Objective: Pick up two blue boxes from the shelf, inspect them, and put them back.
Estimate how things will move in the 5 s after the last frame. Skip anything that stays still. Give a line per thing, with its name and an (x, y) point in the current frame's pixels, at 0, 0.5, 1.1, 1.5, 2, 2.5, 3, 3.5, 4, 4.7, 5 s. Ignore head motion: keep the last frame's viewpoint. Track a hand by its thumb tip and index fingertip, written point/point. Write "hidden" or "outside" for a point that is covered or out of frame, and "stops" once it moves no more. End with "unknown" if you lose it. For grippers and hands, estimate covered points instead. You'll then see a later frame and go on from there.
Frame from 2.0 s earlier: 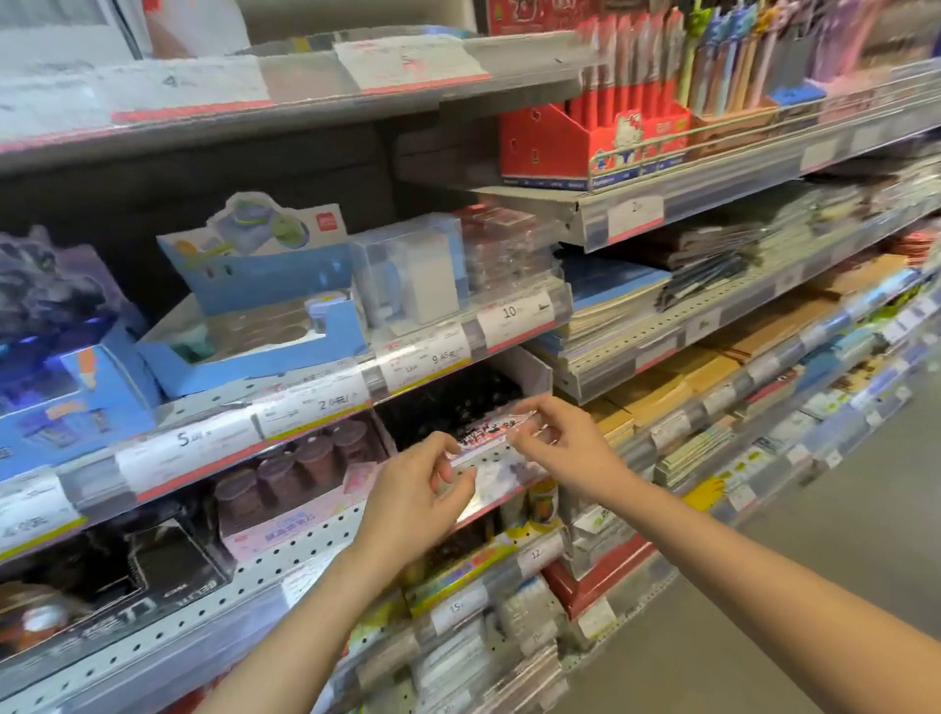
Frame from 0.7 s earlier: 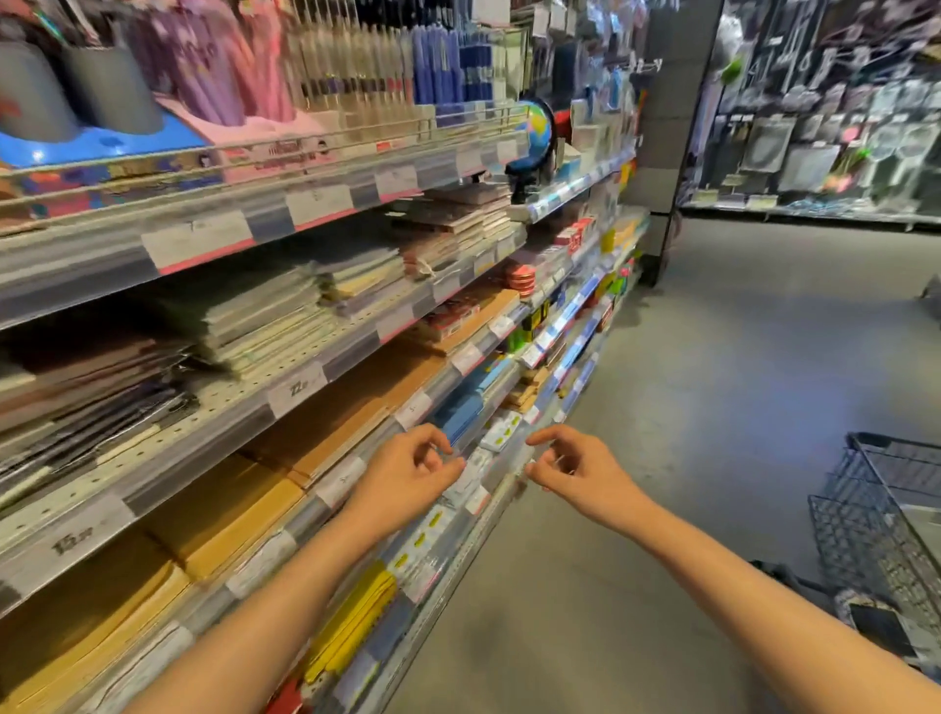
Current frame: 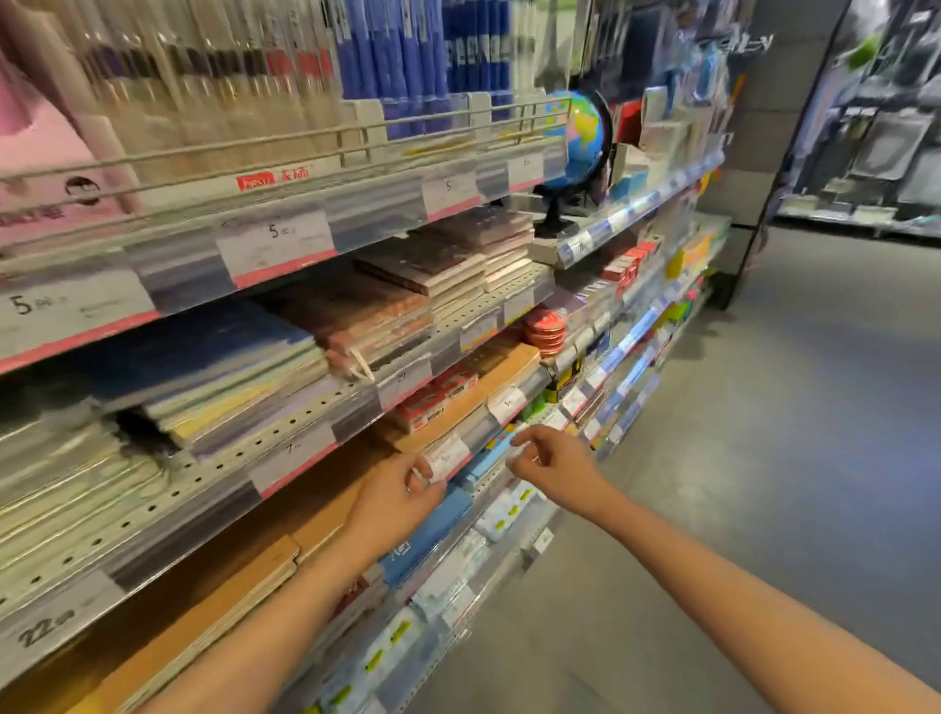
orange and cream box with blue cartoon: (421, 406) (421, 406) (430, 416) (431, 418) (433, 422) (438, 433) (374, 528) outside hidden hidden hidden
orange and cream box with blue cartoon: (448, 386) (448, 386) (459, 388) (470, 387) (480, 386) (479, 398) (429, 452) (231, 689) hidden hidden hidden
left hand: (444, 480)/(433, 478) (456, 414)/(433, 401) (452, 419)/(439, 422) (452, 408)/(418, 419) (457, 418)/(425, 434) (448, 428)/(430, 436) (393, 539)/(380, 527) outside unknown
right hand: (507, 458)/(511, 447) (482, 369)/(485, 369) (463, 387)/(475, 392) (470, 397)/(487, 389) (485, 400)/(492, 389) (494, 410)/(486, 402) (460, 471)/(417, 431) outside/(212, 644) unknown

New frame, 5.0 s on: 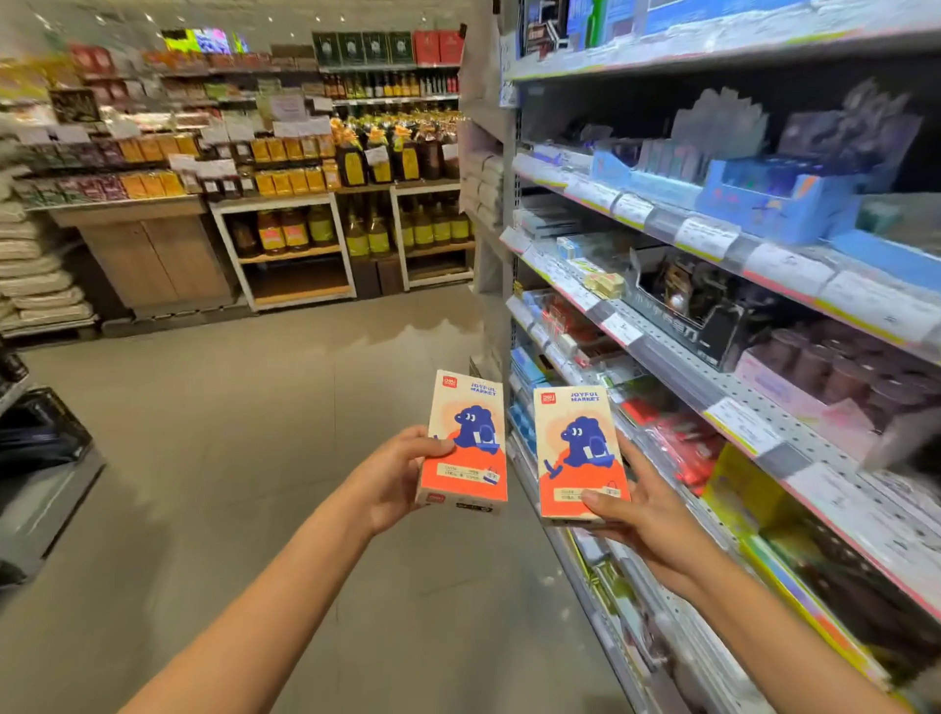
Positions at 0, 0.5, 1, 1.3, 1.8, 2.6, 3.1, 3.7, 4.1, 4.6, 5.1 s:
orange and cream box with blue cartoon: (466, 440) (406, 293) (437, 233) (477, 213) (517, 206) (521, 208) (509, 199) stops
orange and cream box with blue cartoon: (579, 452) (479, 302) (494, 253) (520, 235) (538, 218) (549, 226) (541, 221) (543, 228) (547, 228) (557, 230) (546, 218)
left hand: (454, 453)/(454, 437) (408, 310)/(411, 308) (441, 253)/(446, 251) (484, 231)/(490, 232) (532, 224)/(540, 229) (526, 249)/(547, 232) (521, 243)/(553, 216) (527, 240)/(552, 225) (533, 239)/(553, 224) (542, 238)/(554, 229) (532, 223)/(551, 212)
right hand: (585, 517)/(592, 427) (470, 326)/(496, 300) (473, 258)/(515, 251) (506, 237)/(544, 230) (515, 217)/(563, 222) (535, 226)/(568, 223) (535, 220)/(548, 219) (525, 239)/(555, 229) (534, 238)/(559, 218) (545, 242)/(568, 221) (537, 231)/(563, 215)

